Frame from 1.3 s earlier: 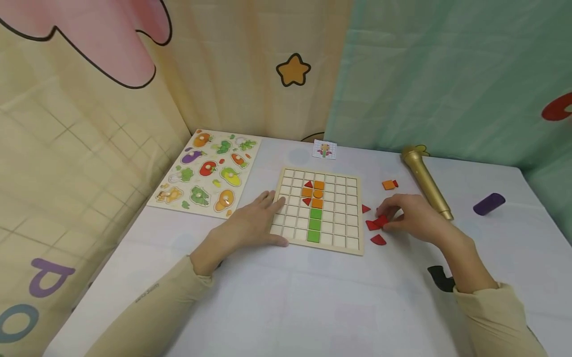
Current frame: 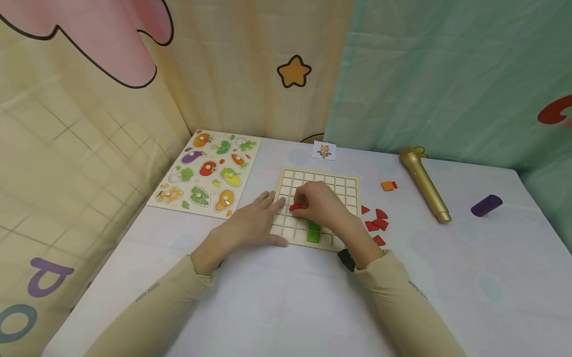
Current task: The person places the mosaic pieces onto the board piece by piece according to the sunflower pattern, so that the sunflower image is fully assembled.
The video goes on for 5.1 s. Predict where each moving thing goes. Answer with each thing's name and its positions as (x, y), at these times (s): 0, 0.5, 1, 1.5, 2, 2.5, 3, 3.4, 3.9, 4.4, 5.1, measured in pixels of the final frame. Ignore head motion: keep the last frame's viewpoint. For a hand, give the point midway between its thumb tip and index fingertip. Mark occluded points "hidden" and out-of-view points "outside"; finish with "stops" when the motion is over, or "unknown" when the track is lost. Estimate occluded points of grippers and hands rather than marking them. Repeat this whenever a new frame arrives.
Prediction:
red quarter-circle tile: (382, 214) (382, 214) (382, 214) (382, 214) (382, 214) (380, 213) (379, 212) (373, 203) (331, 205) (305, 208) (302, 211)
right hand: (292, 211) (289, 213) (291, 211) (320, 209) (366, 205) (379, 214) (376, 214) (369, 206) (331, 203) (302, 206) (302, 210)

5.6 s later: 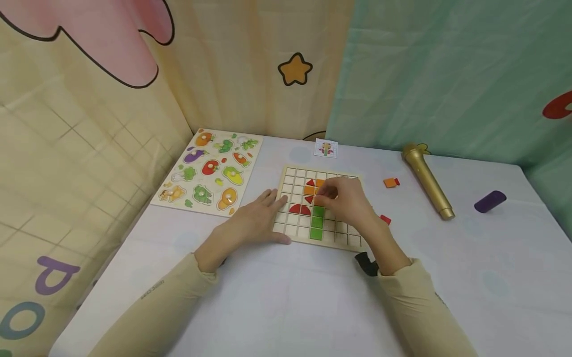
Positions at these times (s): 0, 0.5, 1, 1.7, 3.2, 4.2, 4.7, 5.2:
red quarter-circle tile: (377, 220) (377, 220) (378, 218) (387, 218) (305, 217) stops
right hand: (316, 199) (372, 209) (373, 219) (386, 224) (302, 221) (309, 215) (359, 192) (387, 182)

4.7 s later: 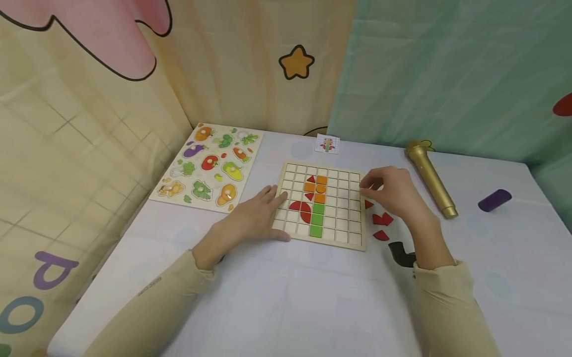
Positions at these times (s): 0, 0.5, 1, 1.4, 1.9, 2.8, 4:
red triangle tile: (399, 179) (399, 179) (395, 185) (394, 187) (367, 183) (332, 182) (331, 183)
right hand: (361, 190) (389, 179) (391, 186) (394, 191) (366, 185) (334, 181) (380, 182)

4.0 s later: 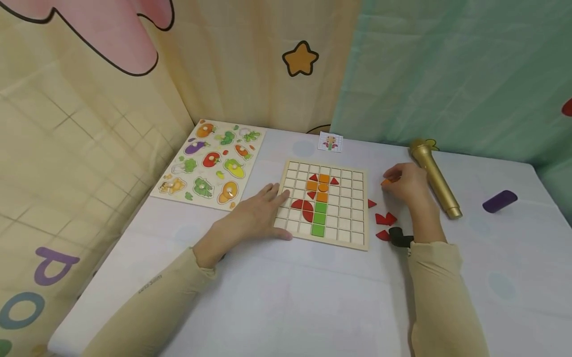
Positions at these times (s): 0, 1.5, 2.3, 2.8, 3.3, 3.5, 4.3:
orange square tile: (386, 183) (334, 191) stops
red triangle tile: (372, 203) (372, 203) (372, 203) (371, 202) (370, 201) (368, 198) (336, 198)
right hand: (384, 181) (332, 191) (362, 198) (369, 204) (370, 202) (368, 198) (334, 197)

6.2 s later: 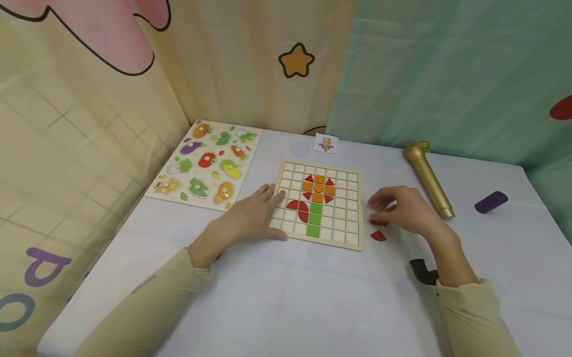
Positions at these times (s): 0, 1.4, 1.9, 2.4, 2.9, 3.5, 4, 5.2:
red quarter-circle tile: (376, 220) (340, 210) stops
red quarter-circle tile: (385, 220) (385, 220) (385, 220) (384, 218) (379, 216) (359, 209) (330, 210) (329, 212)
right hand: (368, 212) (333, 214) (360, 206) (383, 221) (378, 219) (359, 212) (330, 213) (338, 216)

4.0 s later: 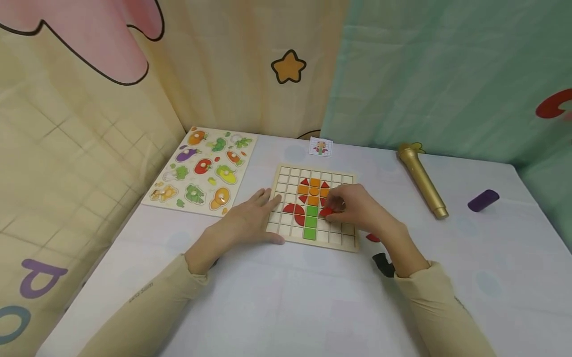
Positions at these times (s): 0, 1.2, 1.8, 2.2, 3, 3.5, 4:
red quarter-circle tile: (373, 238) (373, 238) (373, 237) (372, 237) (368, 238) (348, 228) (324, 224)
right hand: (325, 216) (334, 218) (371, 240) (369, 240) (370, 241) (350, 229) (327, 223)

